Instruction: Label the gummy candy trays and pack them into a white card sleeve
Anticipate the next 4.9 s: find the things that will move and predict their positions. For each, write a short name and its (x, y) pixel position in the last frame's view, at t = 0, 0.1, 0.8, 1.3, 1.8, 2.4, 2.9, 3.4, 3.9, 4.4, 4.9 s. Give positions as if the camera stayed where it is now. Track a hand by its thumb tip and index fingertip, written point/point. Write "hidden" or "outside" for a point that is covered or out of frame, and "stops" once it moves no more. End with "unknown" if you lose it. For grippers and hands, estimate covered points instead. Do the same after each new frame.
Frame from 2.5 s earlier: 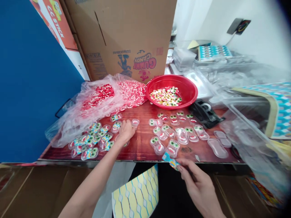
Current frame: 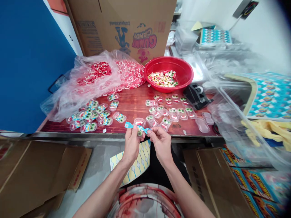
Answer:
yellow label backing sheet: (133, 163) (133, 163) (133, 163) (133, 163) (133, 163) (133, 163) (133, 163) (130, 168) (135, 172) (135, 173) (133, 171)
clear gummy face tray: (140, 127) (140, 127) (135, 129) (133, 129) (134, 130) (130, 130) (105, 108) hidden hidden hidden hidden
blue bow-shaped label: (138, 129) (139, 129) (135, 132) (135, 131) (135, 131) (131, 130) hidden hidden hidden hidden hidden
blue bow-shaped label: hidden hidden hidden hidden hidden hidden hidden hidden (152, 141) (152, 142) (155, 148)
left hand: (139, 123)/(138, 131) (141, 124)/(139, 131) (140, 132)/(137, 129) (135, 129)/(136, 130) (136, 131)/(137, 134) (132, 129)/(134, 133) (112, 112)/(109, 107) (146, 144)/(147, 142) (152, 148)/(153, 149) (153, 149)/(154, 151) (143, 146)/(145, 146)
right hand: (148, 131)/(148, 133) (148, 130)/(148, 132) (136, 133)/(141, 129) (141, 130)/(144, 124) (139, 132)/(136, 135) (133, 135)/(130, 137) (151, 148)/(150, 148) (147, 157)/(143, 158) (151, 147)/(149, 145) (153, 147)/(150, 148) (159, 147)/(159, 148)

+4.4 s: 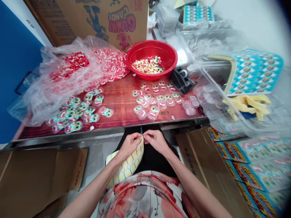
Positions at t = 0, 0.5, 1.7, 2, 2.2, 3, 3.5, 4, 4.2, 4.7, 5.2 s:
yellow label backing sheet: (128, 163) (126, 161) (120, 161) stops
clear gummy face tray: (140, 112) (140, 112) (136, 111) (140, 120) (136, 124) (129, 129) (130, 129) (127, 128) (127, 128) (125, 127) (124, 126)
blue bow-shaped label: (142, 132) (146, 137) (167, 122) (154, 121) (149, 124) (141, 126) (141, 123) (137, 116) (120, 124) (123, 126) (121, 126)
left hand: (143, 138)/(145, 139) (134, 137)/(137, 137) (143, 113)/(135, 108) (149, 127)/(140, 117) (146, 130)/(138, 121) (133, 129)/(134, 124) (131, 132)/(131, 131) (125, 129)/(120, 129) (127, 129)/(122, 130) (124, 129)/(119, 129) (123, 128)/(119, 129)
right hand: (143, 136)/(141, 137) (149, 135)/(150, 136) (170, 124)/(167, 120) (150, 120)/(148, 117) (144, 123)/(141, 123) (134, 126)/(133, 124) (132, 123)/(133, 127) (142, 115)/(140, 109) (132, 123)/(130, 113) (132, 127)/(127, 121) (128, 127)/(121, 121)

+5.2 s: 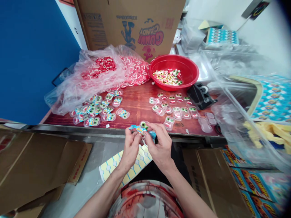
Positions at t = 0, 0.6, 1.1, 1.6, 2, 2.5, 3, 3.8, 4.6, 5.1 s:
clear gummy face tray: (144, 130) (143, 130) (142, 130) (140, 130) (140, 132) (135, 128) (141, 130) (136, 132) (131, 130) (131, 130)
blue bow-shaped label: (142, 130) (140, 130) (138, 129) (135, 129) (139, 132) (134, 130) (140, 130) (133, 140) (133, 128) (133, 129)
left hand: (142, 132)/(137, 133) (141, 133)/(137, 133) (139, 134)/(134, 134) (134, 129)/(132, 133) (135, 131)/(131, 134) (132, 127)/(127, 131) (139, 126)/(134, 131) (142, 136)/(140, 130) (131, 128)/(131, 132) (132, 130)/(133, 133)
right hand: (150, 132)/(145, 125) (146, 131)/(141, 127) (144, 133)/(138, 130) (142, 134)/(136, 130) (146, 134)/(144, 126) (145, 134)/(146, 136) (144, 132)/(145, 134) (135, 138)/(139, 117) (142, 126)/(142, 123) (137, 133)/(134, 135)

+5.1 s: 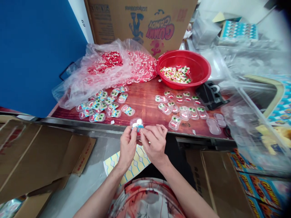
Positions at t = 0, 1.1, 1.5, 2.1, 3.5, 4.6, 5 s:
yellow label backing sheet: (130, 163) (130, 163) (130, 163) (135, 161) (143, 162) (145, 152) (145, 152)
clear gummy face tray: (137, 127) (144, 123) hidden hidden hidden hidden hidden
blue bow-shaped label: hidden hidden hidden hidden (160, 138) (193, 139) (198, 135)
left hand: (138, 128)/(139, 131) (142, 124)/(143, 123) (116, 98)/(111, 96) (150, 136)/(151, 137) (159, 145)/(162, 145) (167, 124)/(162, 121) (176, 127)/(175, 123)
right hand: (143, 131)/(140, 133) (153, 124)/(148, 128) (173, 126)/(171, 121) (153, 148)/(150, 142) (162, 143)/(160, 145) (212, 141)/(211, 144) (207, 139)/(210, 136)

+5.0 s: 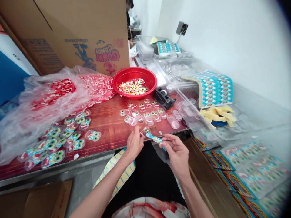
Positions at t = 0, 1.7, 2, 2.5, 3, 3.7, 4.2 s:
clear gummy face tray: (145, 133) (125, 145) (116, 141) (121, 144) (114, 154) (111, 150) (111, 149)
blue bow-shaped label: (156, 140) (123, 145) (116, 143) (121, 146) (112, 163) (114, 149) (114, 150)
right hand: (162, 142)/(165, 136) (130, 146)/(127, 139) (135, 144)/(137, 139) (126, 146)/(128, 148) (114, 159)/(123, 137) (113, 153)/(118, 144) (116, 151)/(115, 156)

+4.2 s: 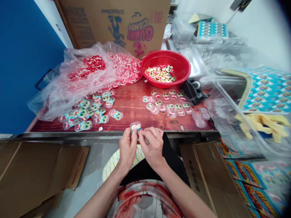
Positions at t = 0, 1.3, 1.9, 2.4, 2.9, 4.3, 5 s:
yellow label backing sheet: (123, 161) (126, 157) (125, 162) (127, 161) stops
left hand: (138, 131)/(138, 134) (141, 138)/(142, 137) (152, 143)/(153, 145) stops
right hand: (141, 131)/(138, 136) (144, 150)/(142, 141) (152, 141)/(152, 142) (154, 142)/(151, 144) stops

